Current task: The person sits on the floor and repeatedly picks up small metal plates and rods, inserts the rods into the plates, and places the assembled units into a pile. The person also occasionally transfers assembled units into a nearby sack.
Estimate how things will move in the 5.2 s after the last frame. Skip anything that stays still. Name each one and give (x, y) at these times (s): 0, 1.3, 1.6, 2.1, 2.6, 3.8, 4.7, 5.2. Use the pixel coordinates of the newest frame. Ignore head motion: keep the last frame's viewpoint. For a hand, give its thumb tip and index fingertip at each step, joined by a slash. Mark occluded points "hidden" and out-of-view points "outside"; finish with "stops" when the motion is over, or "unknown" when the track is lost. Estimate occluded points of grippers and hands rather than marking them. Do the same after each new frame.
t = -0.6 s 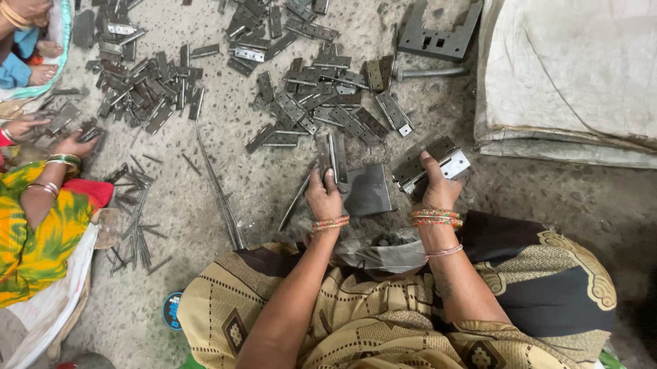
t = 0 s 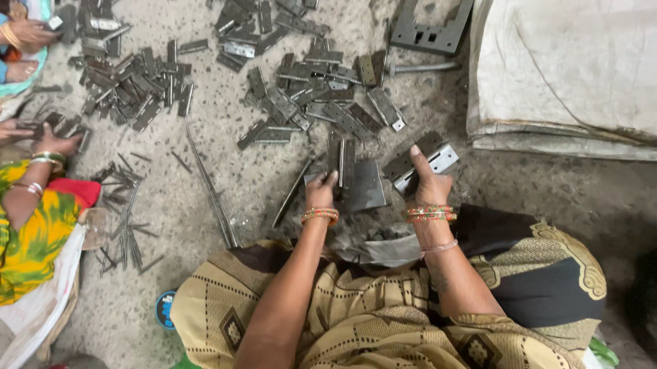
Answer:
stack of metal hinges: (421, 163) (380, 164) (368, 154) (366, 175) (371, 175) (357, 171) stops
single metal hinge: (341, 162) hidden hidden hidden hidden (288, 165) stops
long steel bolt: (293, 193) (293, 193) (293, 193) (293, 193) (293, 193) (301, 173) (333, 157) (340, 170)
left hand: (338, 172)/(336, 176) (384, 183)/(366, 155) (369, 176)/(349, 152) (363, 184)/(352, 166) (366, 183)/(356, 167) (295, 195)/(289, 192) (324, 191)/(323, 180) (332, 196)/(329, 187)
right hand: (415, 150)/(423, 149) (376, 163)/(382, 169) (356, 164)/(359, 154) (354, 185)/(358, 167) (362, 186)/(362, 166) (343, 186)/(347, 167) stops

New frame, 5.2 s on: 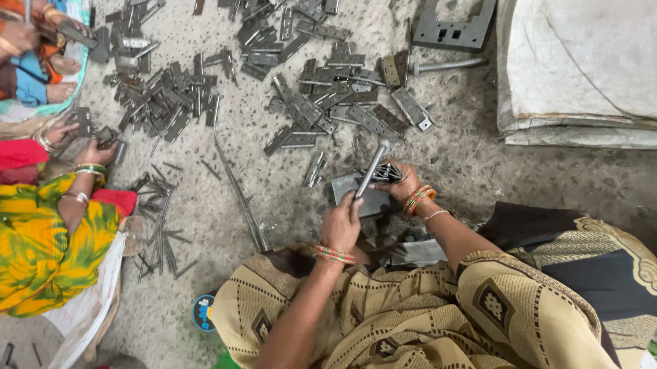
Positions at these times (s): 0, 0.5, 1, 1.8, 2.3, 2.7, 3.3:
long steel bolt: (370, 172) (384, 183) (358, 178) (369, 172) (367, 174) (344, 163) (352, 169)
left hand: (359, 199)/(356, 189) (368, 203)/(365, 192) (348, 200)/(346, 191) (359, 203)/(358, 190) (357, 204)/(355, 191) (340, 198)/(336, 185) (343, 199)/(339, 191)

